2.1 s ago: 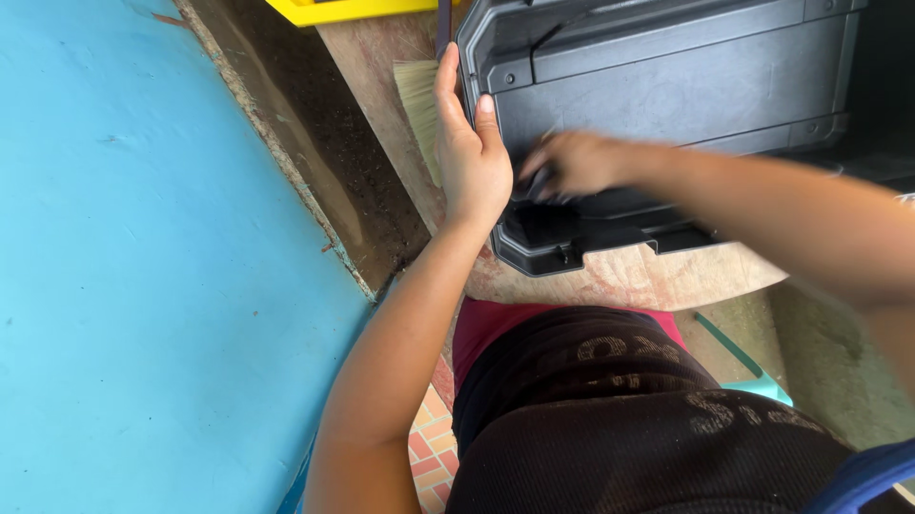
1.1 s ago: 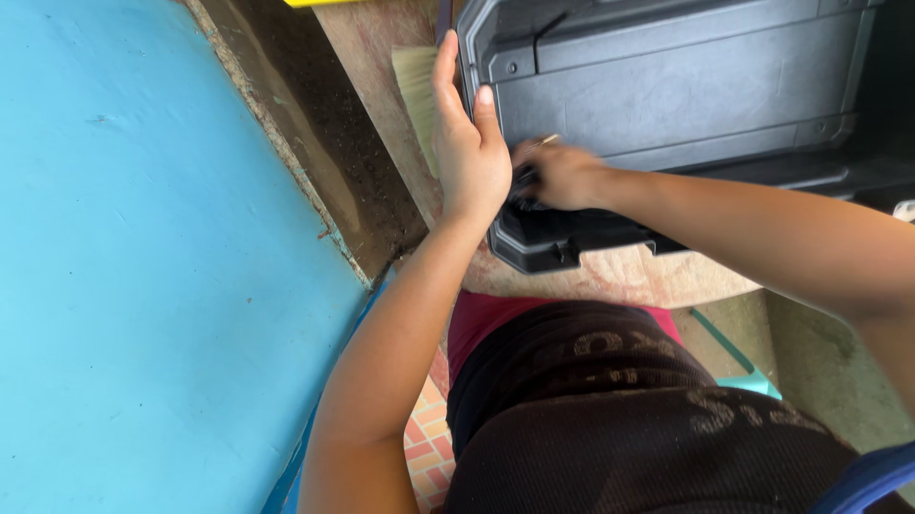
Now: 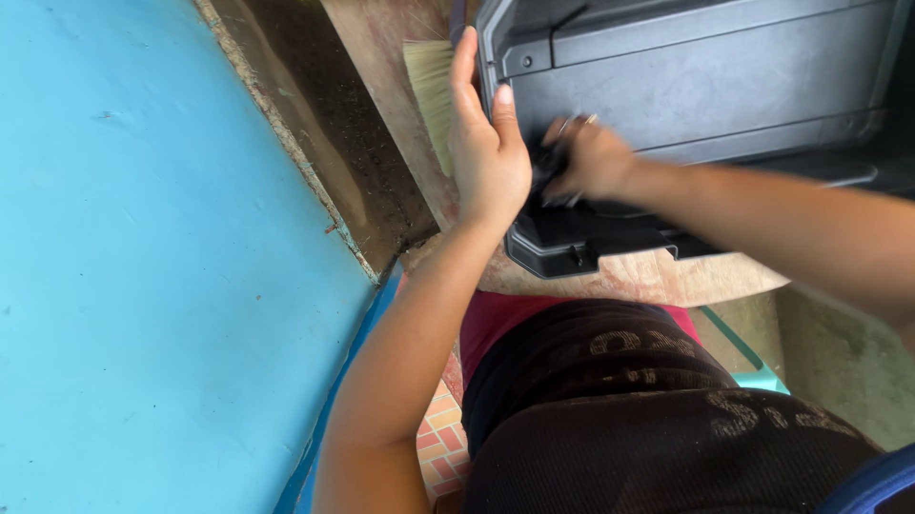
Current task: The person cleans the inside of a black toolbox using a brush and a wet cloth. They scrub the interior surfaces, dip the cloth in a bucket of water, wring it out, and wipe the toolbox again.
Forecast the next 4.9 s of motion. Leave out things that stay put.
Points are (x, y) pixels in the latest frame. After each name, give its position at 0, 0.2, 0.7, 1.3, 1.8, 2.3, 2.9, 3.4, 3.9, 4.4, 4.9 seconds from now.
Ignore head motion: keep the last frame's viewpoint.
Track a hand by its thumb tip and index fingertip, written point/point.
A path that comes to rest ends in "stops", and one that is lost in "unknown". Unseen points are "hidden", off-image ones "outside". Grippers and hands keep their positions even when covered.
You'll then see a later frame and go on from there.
dark patterned cloth: (552, 168) (540, 174) (554, 195) (405, 298) (609, 133) (542, 131) (536, 169) (554, 198) (526, 226) (428, 287) (544, 225)
black plastic toolbox: (708, 89) (701, 92) (723, 118) (764, 156) (764, 156) (720, 96) (676, 70) (708, 94) (722, 148) stops
left hand: (502, 90)/(467, 35) (503, 88)/(468, 42) (506, 99)/(474, 42) (323, 109)/(376, 75) (412, 156)/(401, 129) (491, 118)/(472, 85) (482, 123)/(463, 89) (490, 118)/(474, 83) (374, 126)/(414, 80) (302, 215)/(306, 196) (482, 208)/(468, 172)
right hand: (552, 193)/(547, 140) (536, 203)/(528, 167) (568, 199)/(524, 175) (451, 316)/(429, 301) (604, 148)/(619, 100) (554, 146)/(537, 117) (532, 176)/(502, 156) (551, 201)/(514, 175) (525, 218)/(499, 193) (465, 288)/(449, 273) (539, 231)/(500, 213)

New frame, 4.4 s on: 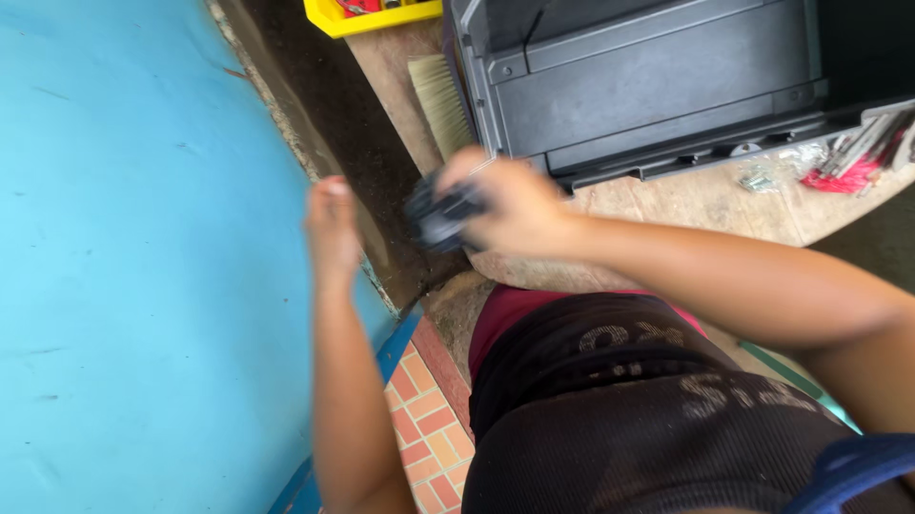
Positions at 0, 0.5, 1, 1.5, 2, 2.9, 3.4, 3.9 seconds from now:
dark patterned cloth: (443, 211) (540, 180) (503, 159) (542, 128) (535, 173) (521, 204) (410, 273) (591, 118)
black plastic toolbox: (669, 74) (669, 74) (669, 74) (669, 74) (636, 46) (651, 83) stops
left hand: (341, 182)/(343, 177) (487, 172)/(474, 145) (423, 150)/(434, 134) (421, 164)/(405, 148) (510, 99)/(495, 76) (396, 91)/(425, 61) (300, 212)/(324, 201) (491, 96)/(465, 69)
right hand: (474, 216)/(460, 193) (535, 183)/(503, 177) (510, 158)/(497, 133) (567, 125)/(545, 82) (559, 181)/(521, 174) (508, 195)/(476, 194) (426, 305)/(392, 281) (604, 101)/(589, 80)

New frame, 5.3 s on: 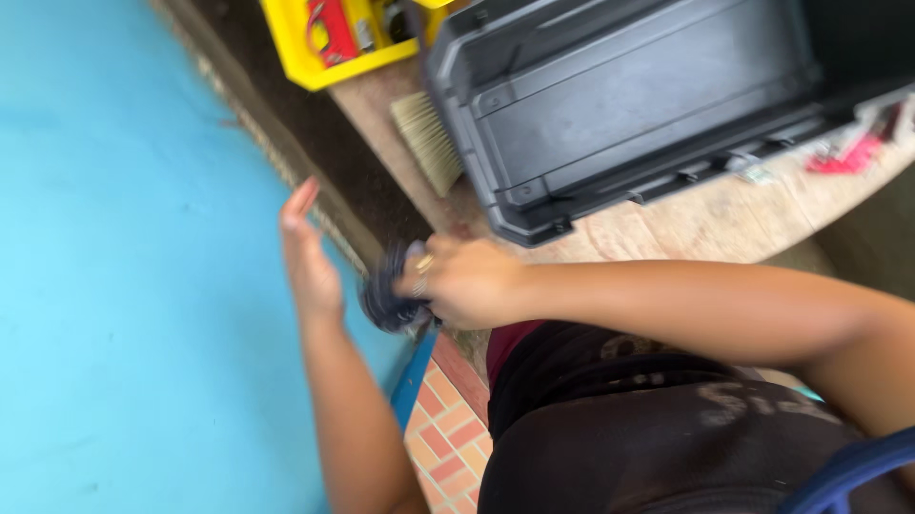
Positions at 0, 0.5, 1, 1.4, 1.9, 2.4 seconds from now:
dark patterned cloth: (396, 290) (600, 288) outside outside outside outside
left hand: (290, 216)/(309, 182) (492, 244)/(471, 217) (912, 267)/outside outside outside outside
right hand: (454, 305)/(411, 289) (624, 313)/(605, 282) outside outside outside outside

